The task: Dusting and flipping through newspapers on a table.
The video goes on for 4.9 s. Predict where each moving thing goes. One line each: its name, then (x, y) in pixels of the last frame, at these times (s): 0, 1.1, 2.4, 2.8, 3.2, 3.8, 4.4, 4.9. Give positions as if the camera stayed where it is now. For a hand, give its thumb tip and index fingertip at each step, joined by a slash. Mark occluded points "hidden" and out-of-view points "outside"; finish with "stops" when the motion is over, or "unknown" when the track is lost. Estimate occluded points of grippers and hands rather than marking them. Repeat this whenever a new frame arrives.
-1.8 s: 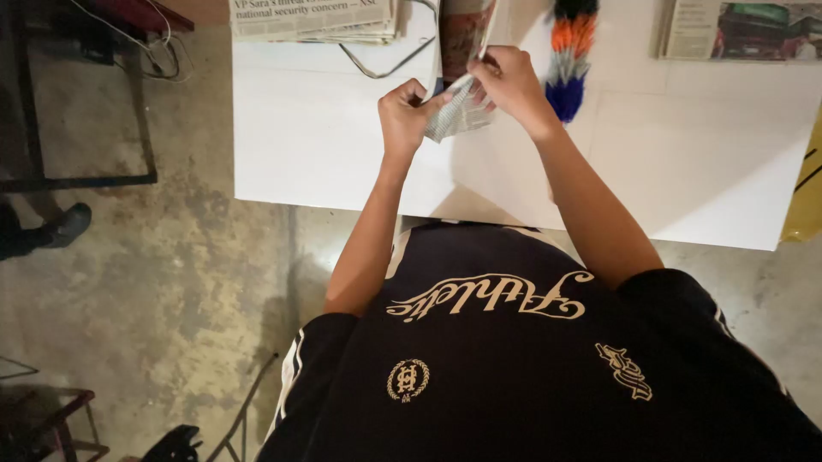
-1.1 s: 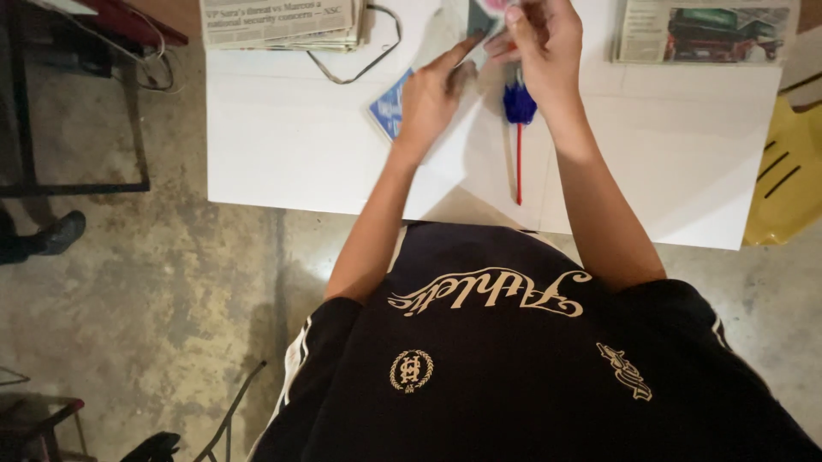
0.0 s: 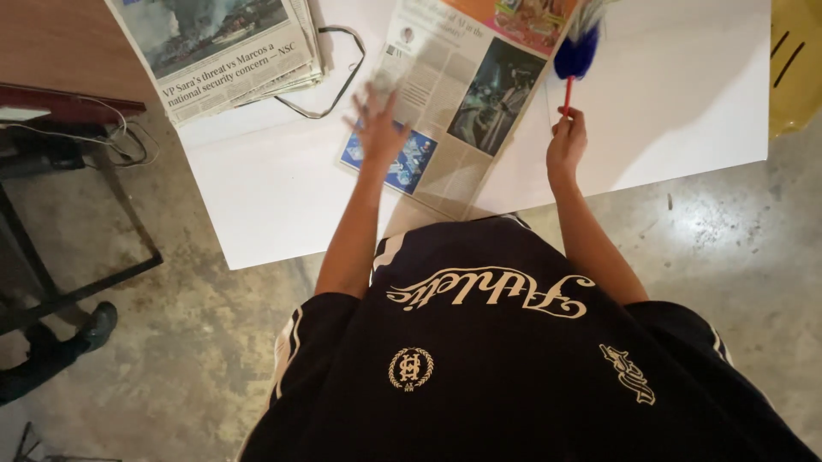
multicolored duster with red handle: (578, 46) (534, 32) (478, 52) (420, 93) (436, 93) (514, 101) (474, 110) (448, 81)
newspaper with blue ad and crossword: (462, 71) (444, 82) (431, 121) stops
left hand: (411, 123)/(397, 90) (477, 138)/(455, 104) (416, 145)/(430, 149) (451, 174)/(432, 128) (443, 173)/(431, 131) (416, 157)/(382, 113) (400, 155)/(367, 118) (420, 151)/(427, 124)
right hand: (567, 116)/(561, 109) (499, 82)/(500, 75) (513, 109)/(508, 117) (509, 110)/(504, 106) (530, 108)/(523, 112) (556, 154)/(558, 157) (552, 138)/(551, 139) (514, 114)/(514, 121)

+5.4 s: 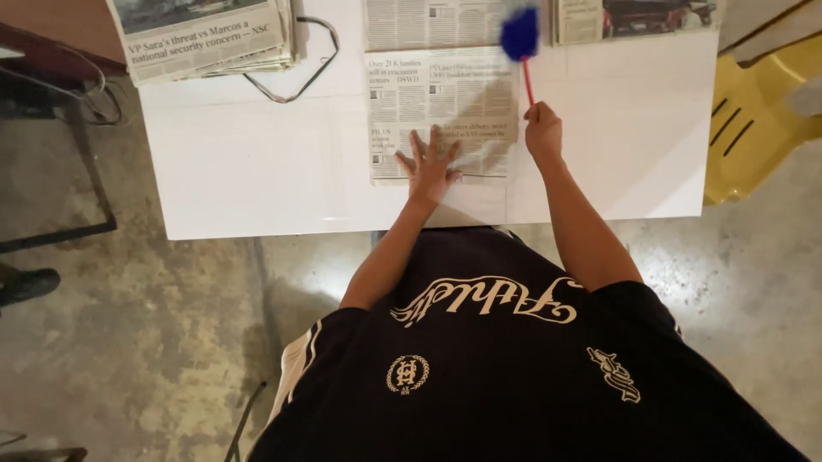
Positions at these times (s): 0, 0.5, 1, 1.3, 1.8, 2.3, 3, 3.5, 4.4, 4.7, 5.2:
multicolored duster with red handle: (519, 30) (551, 25) (600, 59) (530, 75) (489, 99) (416, 100) (376, 21) (432, 64) (487, 166) (548, 103) (535, 100)
newspaper with blue ad and crossword: (441, 67) (441, 67) (473, 76) (418, 80) (438, 88) (427, 74) (404, 66) (408, 83) (379, 82) (363, 85) (363, 85)
left hand: (460, 175)/(459, 142) (462, 169)/(467, 146) (426, 127)/(422, 117) (344, 142)/(337, 132) (305, 164)/(303, 163) (295, 167)/(306, 174) (291, 157)/(309, 162) (282, 156)/(297, 160) (258, 161)/(249, 158) (312, 160)/(302, 152) (469, 192)/(470, 176)
right hand: (531, 111)/(525, 116) (557, 107)/(547, 121) (581, 142)/(565, 154) (545, 153)/(537, 163) (517, 173)/(515, 174) (469, 155)/(474, 157) (426, 74)/(428, 80) (487, 127)/(492, 131) (551, 191)/(560, 200) (564, 169)/(566, 188) (556, 167)/(558, 186)

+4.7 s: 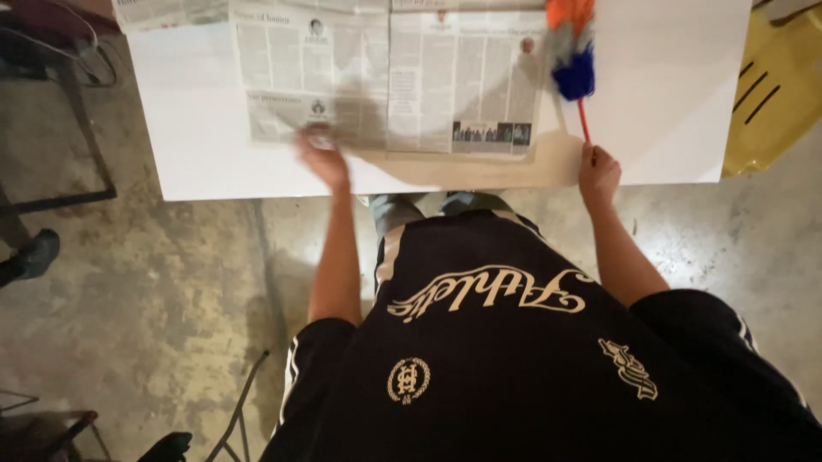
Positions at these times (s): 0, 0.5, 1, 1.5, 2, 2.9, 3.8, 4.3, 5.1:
multicolored duster with red handle: (573, 69) (559, 66) (560, 62) (569, 61) (529, 68) (414, 87) (542, 13) (589, 52) (549, 88)
newspaper with blue ad and crossword: (389, 46) (389, 46) (389, 46) (380, 44) (408, 57) (449, 74) (448, 67) (432, 66) (385, 67)
left hand: (328, 131)/(318, 122) (488, 164)/(490, 147) (488, 154)/(485, 145) (462, 115)/(459, 112) (287, 144)/(290, 144) (311, 146)/(331, 159) (310, 139)/(331, 152) (294, 142)/(313, 150) (385, 156)/(384, 147)
right hand: (588, 139)/(589, 160) (580, 137)/(581, 158) (578, 133)/(579, 155) (583, 136)/(581, 157) (550, 145)/(550, 157) (471, 132)/(477, 135) (528, 82)/(521, 90) (575, 135)/(568, 147) (589, 150)/(597, 163)

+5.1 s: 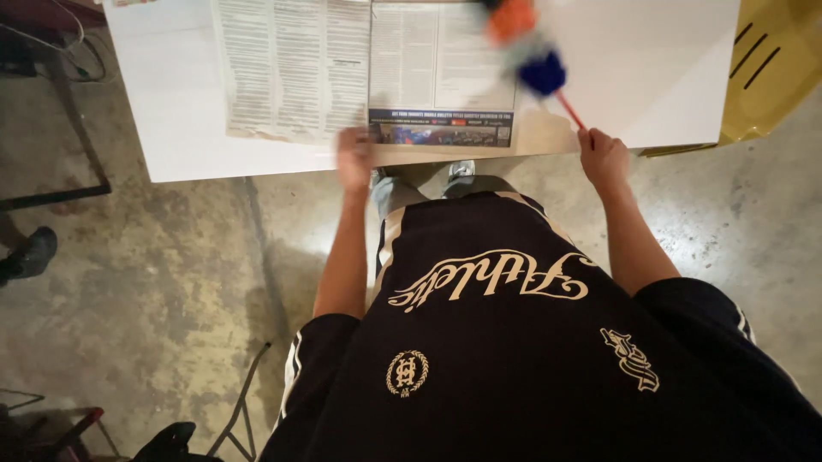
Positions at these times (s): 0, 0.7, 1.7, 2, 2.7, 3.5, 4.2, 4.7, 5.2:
multicolored duster with red handle: (538, 67) (559, 43) (578, 29) (612, 20) (517, 35) (467, 62) (369, 21) (425, 32) (462, 136)
newspaper with blue ad and crossword: (370, 45) (370, 45) (380, 43) (407, 53) (429, 70) (436, 62) (428, 64) (421, 71) (399, 59)
left hand: (370, 138)/(369, 129) (457, 155)/(465, 151) (446, 95)/(442, 97) (344, 75)/(348, 78) (294, 147)/(291, 150) (295, 135)/(321, 143) (290, 137)/(320, 147) (283, 139)/(309, 147) (266, 134)/(279, 147)
right hand: (578, 131)/(587, 144) (565, 121)/(564, 144) (575, 116)/(568, 144) (588, 104)/(576, 134) (548, 109)/(554, 115) (506, 135)/(513, 144) (419, 86)/(429, 98) (473, 104)/(474, 105) (527, 160)/(535, 166)

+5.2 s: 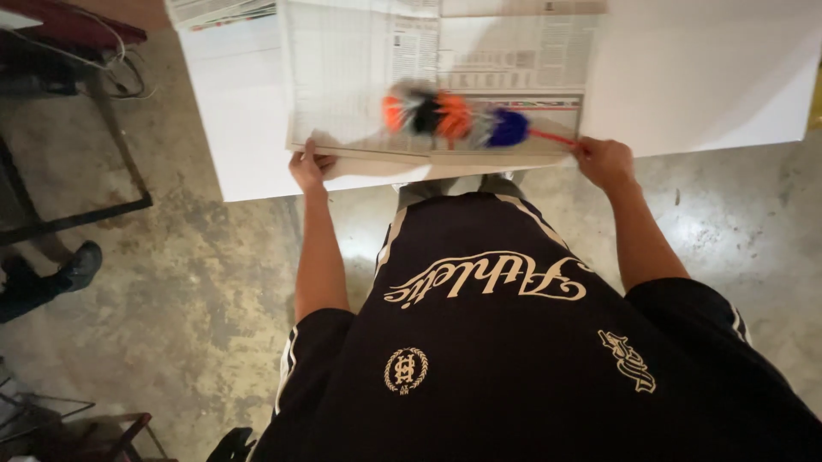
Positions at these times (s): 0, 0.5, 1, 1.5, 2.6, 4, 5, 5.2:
multicolored duster with red handle: (501, 126) (562, 84) (582, 45) (580, 42) (550, 32) (654, 2) (450, 137) (508, 53)
newspaper with blue ad and crossword: (438, 51) (402, 47) (402, 47) (402, 47) (392, 49) (447, 64) (462, 70) (461, 67)
left hand: (305, 137)/(316, 150) (325, 143)/(291, 142) (520, 167)/(525, 137) (513, 146)/(514, 140) (518, 136)/(514, 132) (371, 102)/(372, 116) (321, 160)/(326, 163) (323, 156)/(324, 160)
right hand: (571, 144)/(579, 150) (602, 144)/(609, 160) (605, 119)/(599, 140) (605, 115)/(598, 139) (546, 125)/(543, 138) (621, 92)/(608, 122) (520, 155)/(526, 154) (522, 129)/(526, 137)

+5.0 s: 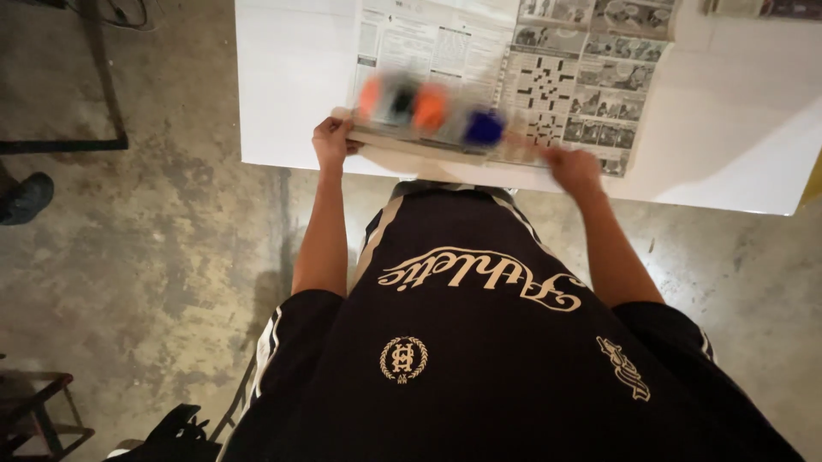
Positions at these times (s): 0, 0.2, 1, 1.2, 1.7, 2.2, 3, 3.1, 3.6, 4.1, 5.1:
multicolored duster with red handle: (477, 124) (553, 49) (466, 3) (476, 1) (641, 37) (657, 82) (638, 50) (640, 50) (632, 55) (652, 42) (560, 60)
newspaper with blue ad and crossword: (506, 56) (508, 53) (495, 47) (493, 50) (491, 50) (454, 44) (428, 41) (428, 41) (427, 39) (436, 49) (471, 70)
left hand: (344, 122)/(349, 125) (348, 117)/(348, 122) (339, 117)/(342, 122) (339, 118)/(341, 122) (333, 112)/(335, 118) (316, 111)/(294, 94) (528, 150)/(535, 130) (533, 154)/(546, 129) (531, 145)/(536, 140) (502, 84)/(504, 83) (327, 133)/(322, 129)
right hand: (543, 155)/(549, 155) (551, 129)/(552, 138) (480, 70)/(485, 88) (499, 53)/(504, 74) (600, 106)/(591, 130) (631, 162)/(627, 183) (614, 133)/(611, 145) (616, 133)/(613, 144) (606, 139)/(599, 150) (625, 107)/(599, 130) (574, 132)/(575, 127)

